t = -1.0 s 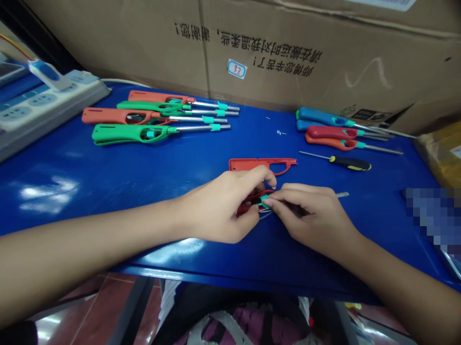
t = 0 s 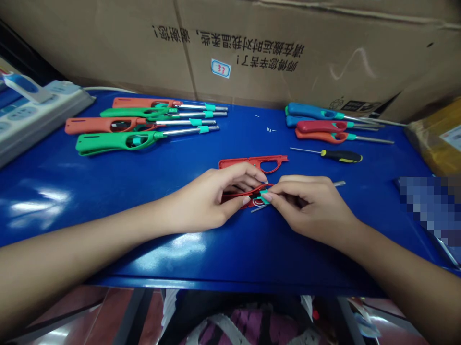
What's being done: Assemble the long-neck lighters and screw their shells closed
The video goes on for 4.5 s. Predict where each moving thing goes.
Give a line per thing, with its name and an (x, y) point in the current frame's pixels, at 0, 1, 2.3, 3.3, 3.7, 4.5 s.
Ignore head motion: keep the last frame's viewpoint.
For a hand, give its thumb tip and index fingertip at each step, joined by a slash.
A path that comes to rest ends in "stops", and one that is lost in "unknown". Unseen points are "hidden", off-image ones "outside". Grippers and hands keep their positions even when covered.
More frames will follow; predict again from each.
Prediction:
open red long-neck lighter with teal trigger: (256, 196) (255, 194) (256, 190) (254, 187) (252, 189) (252, 194)
left hand: (253, 200)/(270, 185) (251, 199)/(268, 185) (256, 195)/(259, 180) (252, 192)/(263, 173) (249, 198)/(265, 180) (247, 197)/(254, 191)
right hand: (266, 194)/(267, 204) (268, 197)/(266, 207) (269, 195)/(265, 186) (264, 194)/(262, 186) (264, 194)/(264, 194) (264, 194)/(265, 196)

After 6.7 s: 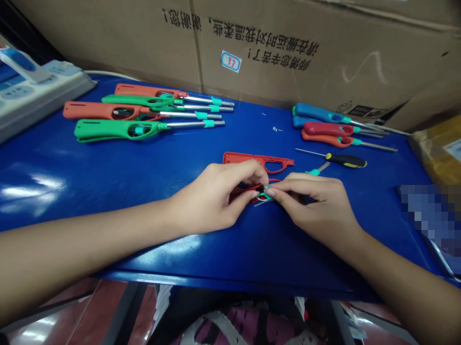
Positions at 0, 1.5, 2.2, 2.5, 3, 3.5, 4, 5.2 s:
open red long-neck lighter with teal trigger: (260, 194) (265, 188) (264, 190) (264, 190) (264, 189) (265, 189) (265, 192) (267, 185)
left hand: (253, 193)/(266, 190) (258, 189)/(266, 179) (266, 196)/(276, 180) (265, 193)/(273, 179) (261, 197)/(275, 179) (259, 192)/(263, 192) (260, 195)/(263, 194) (270, 193)/(271, 168)
right hand: (271, 188)/(270, 199) (276, 195)/(272, 180) (272, 194)/(271, 185) (270, 196)/(271, 187) (269, 192)/(268, 191) (273, 192)/(270, 194) (271, 190)/(274, 200) (281, 190)/(283, 175)

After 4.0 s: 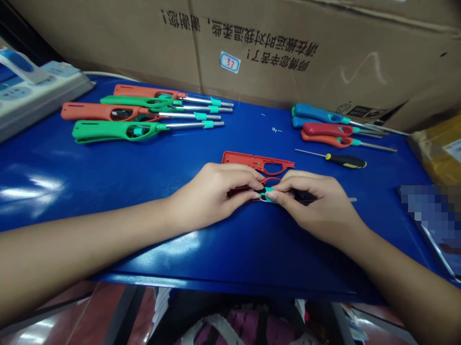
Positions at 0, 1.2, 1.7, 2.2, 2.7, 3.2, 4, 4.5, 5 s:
open red long-neck lighter with teal trigger: (264, 193) (267, 186) (268, 184) (267, 186) (263, 193) (261, 189) (261, 192) stops
left hand: (260, 196)/(263, 195) (270, 194)/(270, 169) (268, 192)/(270, 168) (267, 195)/(269, 170) (263, 194)/(264, 183) (253, 186)/(263, 181) (254, 187)/(264, 183) (258, 198)/(268, 185) (256, 202)/(267, 193)
right hand: (270, 191)/(273, 201) (280, 191)/(282, 175) (278, 193)/(275, 174) (277, 192)/(274, 180) (277, 199)/(276, 189) (299, 198)/(292, 196) (298, 191)/(292, 197) (274, 200)/(268, 195) (276, 203)/(269, 202)

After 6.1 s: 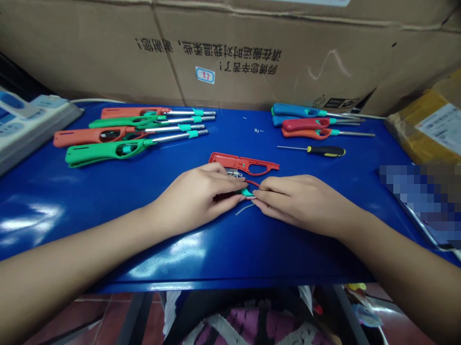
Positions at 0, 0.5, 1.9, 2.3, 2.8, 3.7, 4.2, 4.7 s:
translucent lighter gas tank: (233, 172) (233, 172) (233, 172) (233, 172) (233, 172) (222, 172) (223, 177) (227, 185)
left hand: (244, 199)/(252, 189) (245, 199)/(252, 189) (242, 205)/(250, 194) (241, 202)/(239, 201) (240, 202)/(245, 200) (226, 176)/(226, 174) (232, 180)/(229, 178) (242, 190)/(243, 193)
right hand: (258, 202)/(258, 201) (259, 202)/(258, 202) (260, 193)/(259, 199) (265, 191)/(262, 197) (263, 190)/(261, 197) (256, 205)/(247, 200) (257, 199)/(254, 203) (254, 192)/(257, 193)

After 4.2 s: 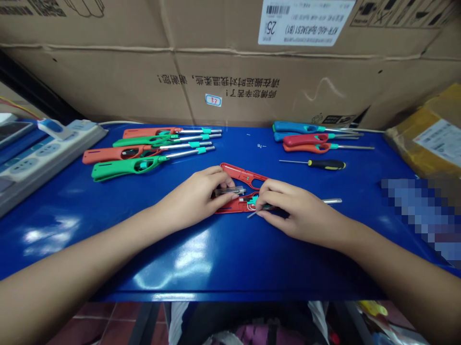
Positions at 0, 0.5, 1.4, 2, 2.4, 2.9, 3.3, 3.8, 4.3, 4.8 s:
translucent lighter gas tank: (229, 191) (232, 198) (231, 200) (230, 201) (231, 205) (231, 204) (229, 206) stops
left hand: (237, 193)/(234, 191) (247, 203)/(247, 206) (243, 203)/(248, 206) (246, 205)/(251, 208) (247, 208)/(253, 211) (246, 207)/(252, 208) (246, 209)/(252, 208) (247, 208)/(253, 209) stops
right hand: (261, 212)/(258, 215) (258, 205)/(261, 205) (259, 207)/(259, 212) (260, 207)/(259, 213) (261, 207)/(259, 215) (263, 207)/(258, 211) stops

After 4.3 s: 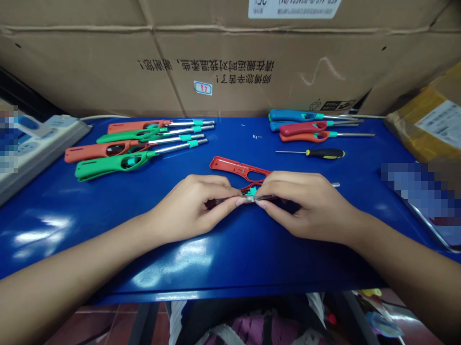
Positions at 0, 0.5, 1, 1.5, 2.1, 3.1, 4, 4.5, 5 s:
translucent lighter gas tank: (223, 200) (225, 203) (224, 203) (223, 200) (221, 201) hidden (240, 202) (232, 202) hidden
left hand: (242, 203)/(250, 203) (243, 206)/(251, 205) (245, 206)/(250, 210) (234, 203)/(236, 199) (232, 204)/(235, 203) (234, 208)/(251, 201) stops
right hand: (262, 202)/(255, 203) (261, 200)/(255, 202) (263, 202)/(258, 207) (265, 192)/(254, 183) (261, 217)/(239, 202) (274, 193)/(273, 196) (267, 200)/(261, 199) (262, 201)/(259, 201) (268, 196)/(265, 199)

